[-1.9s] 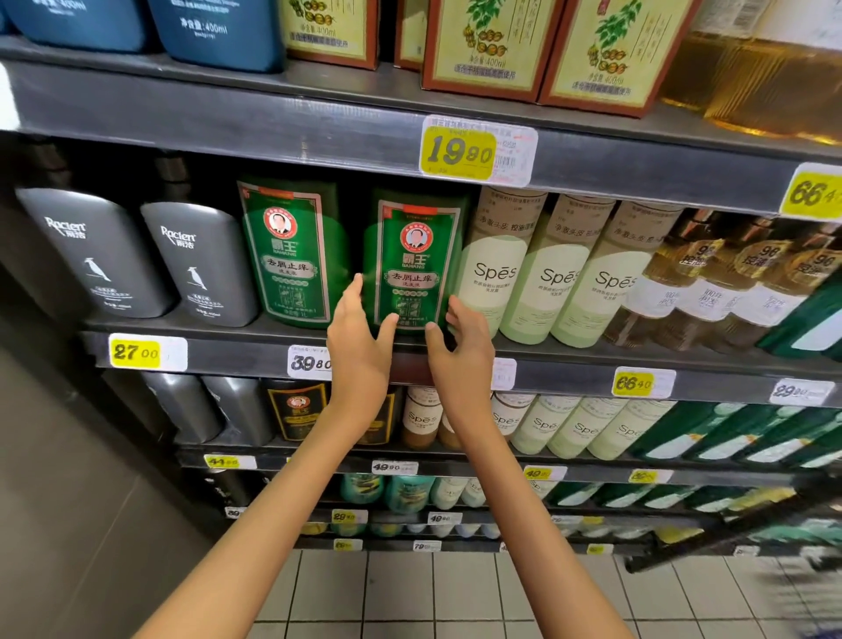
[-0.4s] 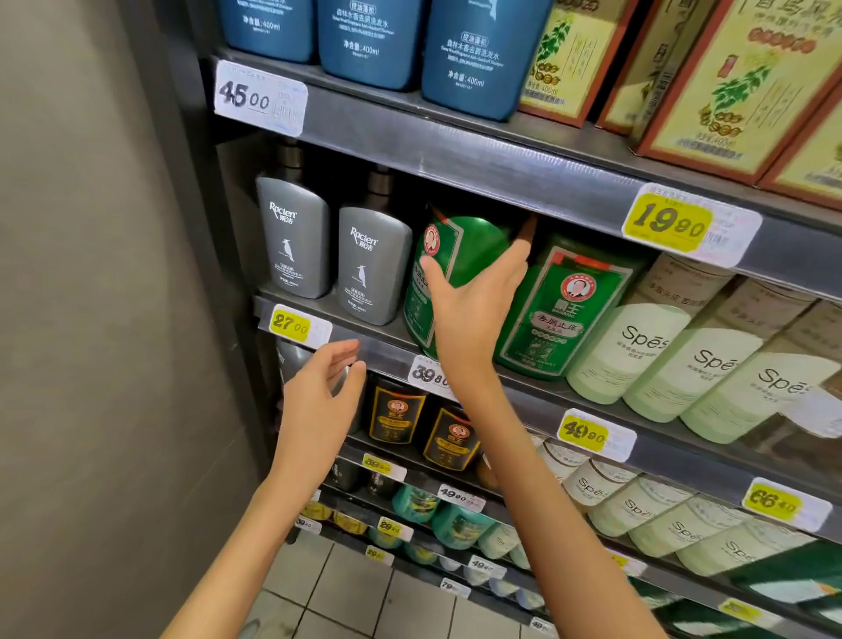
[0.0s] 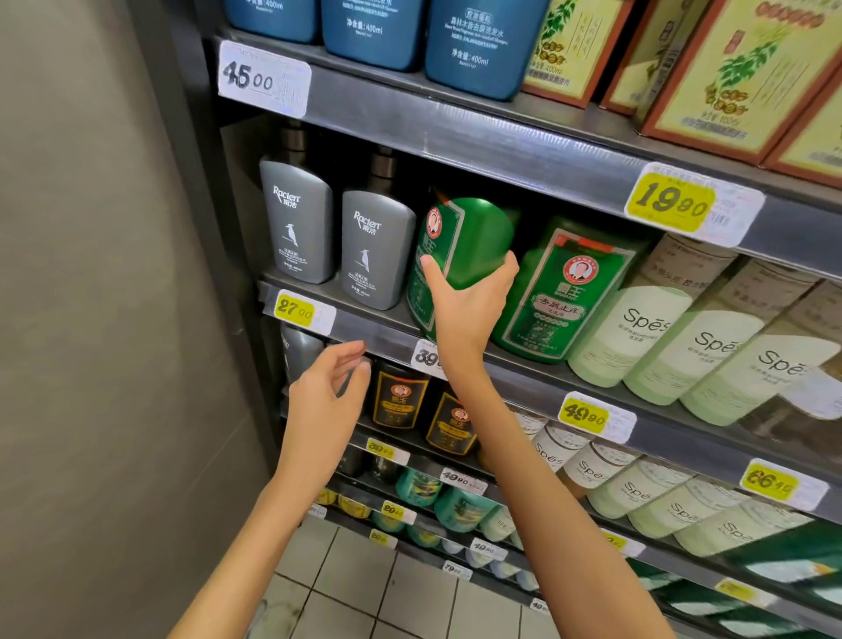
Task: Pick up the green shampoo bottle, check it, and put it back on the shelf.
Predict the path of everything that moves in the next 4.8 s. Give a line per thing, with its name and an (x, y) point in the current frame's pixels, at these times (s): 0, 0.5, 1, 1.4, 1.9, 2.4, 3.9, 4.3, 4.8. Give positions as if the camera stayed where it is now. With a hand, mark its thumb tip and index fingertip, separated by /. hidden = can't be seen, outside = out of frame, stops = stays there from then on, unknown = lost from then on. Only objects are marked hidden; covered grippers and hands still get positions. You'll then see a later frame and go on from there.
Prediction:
green shampoo pump bottle: (458, 264) (483, 290) (458, 426) (472, 453) (442, 451) (456, 440) (448, 477) (428, 511) (436, 449)
left hand: (363, 362)/(365, 337) (386, 369)/(385, 343) (452, 444)/(451, 424) (455, 474)/(453, 435) (426, 502)/(459, 468) (509, 554)/(397, 416) (416, 575)/(425, 471) (418, 519)/(443, 490) (428, 483)/(424, 427)
right hand: (421, 256)/(503, 251) (445, 276)/(518, 271) (469, 410)/(464, 385) (503, 424)/(477, 391) (493, 388)/(446, 389) (430, 427)/(461, 394) (436, 564)/(466, 466) (436, 485)/(419, 499) (453, 469)/(442, 426)

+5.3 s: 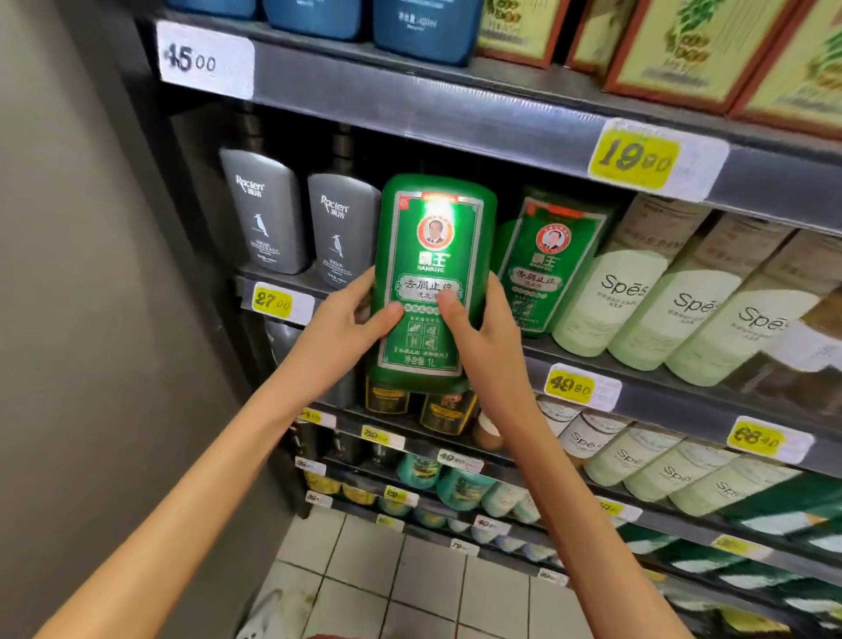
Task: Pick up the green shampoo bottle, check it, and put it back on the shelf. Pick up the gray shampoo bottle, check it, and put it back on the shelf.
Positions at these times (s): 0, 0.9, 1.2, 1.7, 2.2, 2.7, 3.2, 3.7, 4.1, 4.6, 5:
green shampoo pump bottle: (432, 281) (427, 247) (429, 238) (429, 232) (432, 234) stops
gray shampoo pump bottle: (343, 227) (343, 227) (343, 227) (343, 227) (343, 227) (343, 227) (343, 227) (343, 227) (353, 216) (340, 300) (361, 383)
left hand: (397, 309)/(407, 271) (389, 289)/(387, 230) (393, 279)/(386, 218) (399, 266)/(387, 227) (424, 295)/(386, 247) (428, 290)/(390, 249) (384, 291)/(378, 264) (292, 283)/(290, 254) (268, 304)/(266, 277) (322, 309)/(318, 298) (343, 389)/(348, 361)
right hand: (439, 289)/(456, 268) (429, 272)/(491, 239) (433, 269)/(491, 238) (441, 266)/(487, 244) (434, 311)/(466, 278) (439, 314)/(467, 281) (422, 309)/(440, 278) (344, 203)/(367, 183) (325, 209)/(367, 180) (333, 258)/(351, 225) (357, 340)/(350, 311)

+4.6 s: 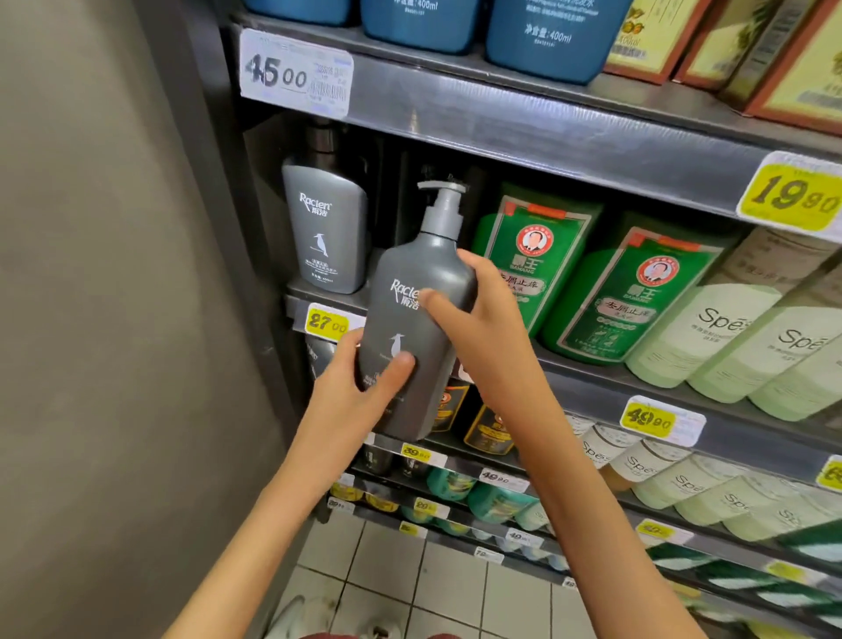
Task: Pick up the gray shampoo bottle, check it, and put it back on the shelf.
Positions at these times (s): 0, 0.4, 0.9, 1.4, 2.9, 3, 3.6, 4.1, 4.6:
gray shampoo pump bottle: (413, 329) (437, 420) (446, 437) (423, 378) (430, 406) (431, 408) (417, 456) (411, 286) (416, 253)
left hand: (414, 350)/(396, 331) (436, 437)/(429, 399) (443, 499)/(456, 436) (466, 458)/(370, 352) (412, 450)/(421, 392) (410, 453)/(419, 399) (414, 463)/(424, 440) (388, 322)/(384, 270) (386, 287)/(380, 235)
right hand: (419, 290)/(436, 253) (448, 383)/(437, 348) (460, 361)/(430, 367) (424, 348)/(439, 332) (424, 441)/(447, 378) (423, 444)/(447, 380) (422, 409)/(407, 426) (418, 336)/(423, 294) (416, 298)/(432, 268)

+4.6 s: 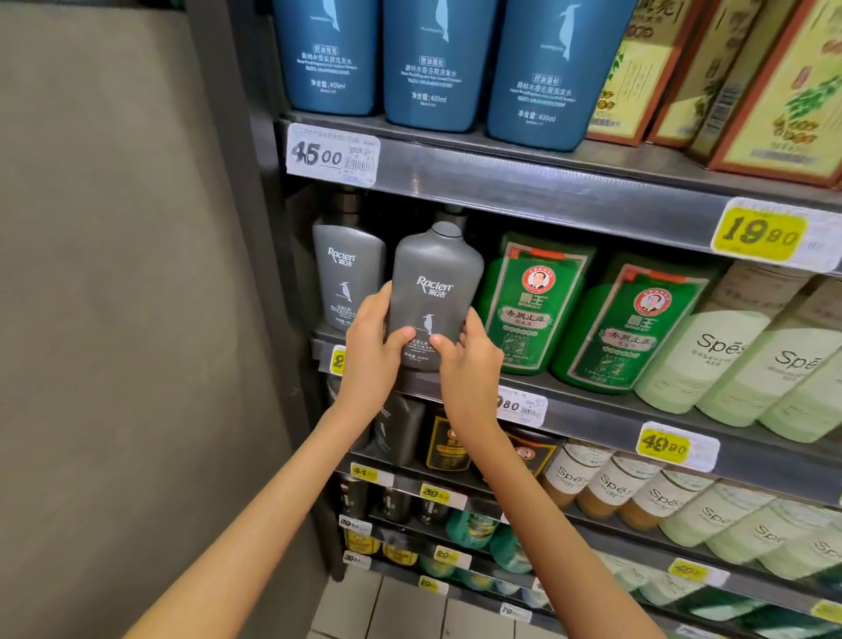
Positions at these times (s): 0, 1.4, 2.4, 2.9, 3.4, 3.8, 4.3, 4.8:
gray shampoo pump bottle: (349, 274) (349, 274) (353, 377) (380, 449) (384, 414) (373, 436) (368, 457) (367, 484)
left hand: (406, 327)/(399, 281) (350, 343)/(348, 322) (384, 428)/(310, 363) (382, 499)/(383, 449) (443, 494)/(347, 399) (379, 471)/(380, 442) (373, 498)/(357, 450) (362, 485)/(371, 466)
right hand: (433, 337)/(446, 309) (373, 284)/(397, 241) (341, 332)/(374, 336) (404, 375)/(376, 388) (382, 370)/(392, 364) (377, 405)/(361, 408) (374, 479)/(378, 423) (371, 458)/(365, 441)

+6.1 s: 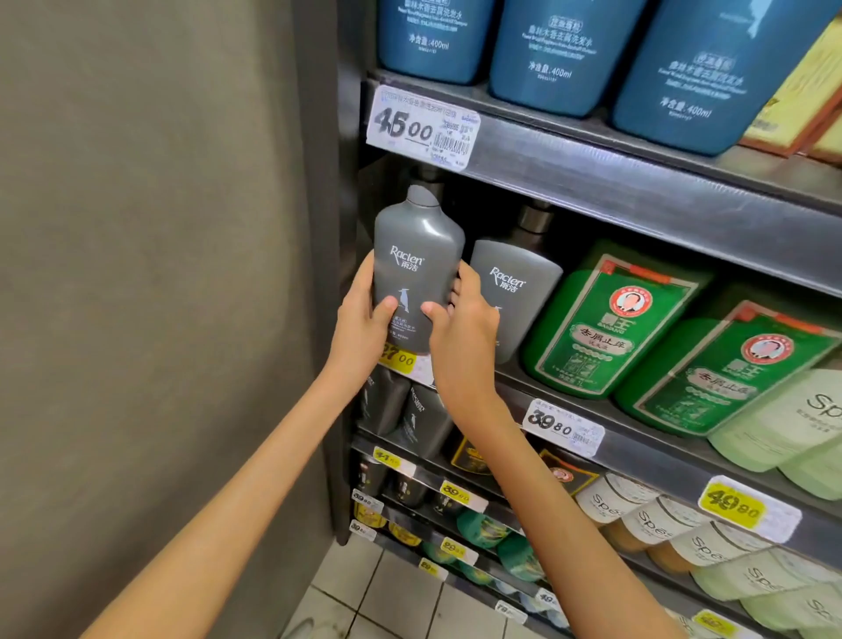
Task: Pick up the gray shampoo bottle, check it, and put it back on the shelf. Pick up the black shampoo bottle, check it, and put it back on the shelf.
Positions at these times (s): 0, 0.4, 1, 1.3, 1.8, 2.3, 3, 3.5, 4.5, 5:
gray shampoo pump bottle: (413, 273) (415, 264) (419, 264) (412, 291) stops
black shampoo pump bottle with gold label: (563, 476) (563, 476) (563, 476) (563, 476) (563, 476) (563, 476) (552, 481) (557, 496) outside outside
left hand: (395, 296)/(392, 252) (394, 291)/(387, 244) (400, 290)/(382, 251) (391, 368)/(398, 332) (464, 485)/(473, 461) (487, 522)/(492, 498) (472, 547)/(481, 521) (402, 529)/(404, 510) outside outside/(520, 578)
right hand: (426, 306)/(450, 261) (418, 303)/(460, 257) (424, 334)/(447, 292) (458, 403)/(446, 390) (547, 504)/(548, 479) (580, 474)/(587, 472) (554, 478)/(581, 456) (538, 490)/(594, 461) (611, 636)/(599, 556) (591, 615)/(583, 577)

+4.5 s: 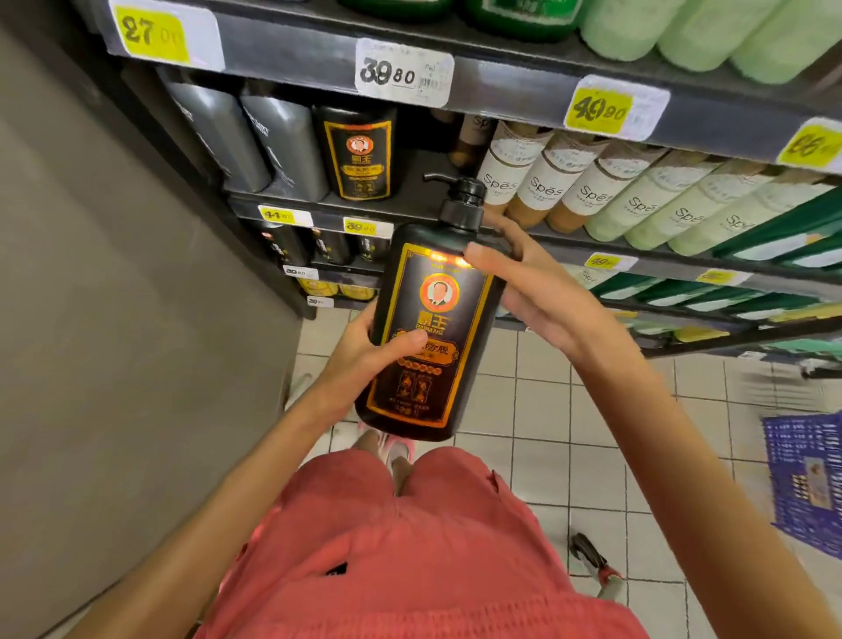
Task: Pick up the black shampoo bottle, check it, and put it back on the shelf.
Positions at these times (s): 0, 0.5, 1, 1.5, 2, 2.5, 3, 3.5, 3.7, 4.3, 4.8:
black shampoo pump bottle with gold label: (429, 329) (437, 307) (439, 286) (434, 300) (445, 277) (446, 304) (412, 286) (394, 326) (395, 341) (436, 261) (441, 201)
left hand: (427, 344)/(425, 311) (443, 333)/(388, 257) (434, 329)/(433, 285) (394, 291)/(416, 289) (458, 312)/(438, 282) (452, 327)/(456, 296) (413, 357)/(393, 275) (398, 326)/(408, 312) (389, 307)/(404, 327) (430, 273)/(421, 245) (425, 220)/(408, 176)
right hand: (456, 262)/(466, 215) (436, 253)/(443, 233) (510, 211)/(471, 242) (449, 238)/(447, 236) (519, 214)/(488, 242) (446, 259)/(467, 247) (407, 335)/(426, 262) (392, 306)/(386, 309) (384, 294)/(380, 314) (450, 260)/(441, 245) (448, 194)/(457, 178)

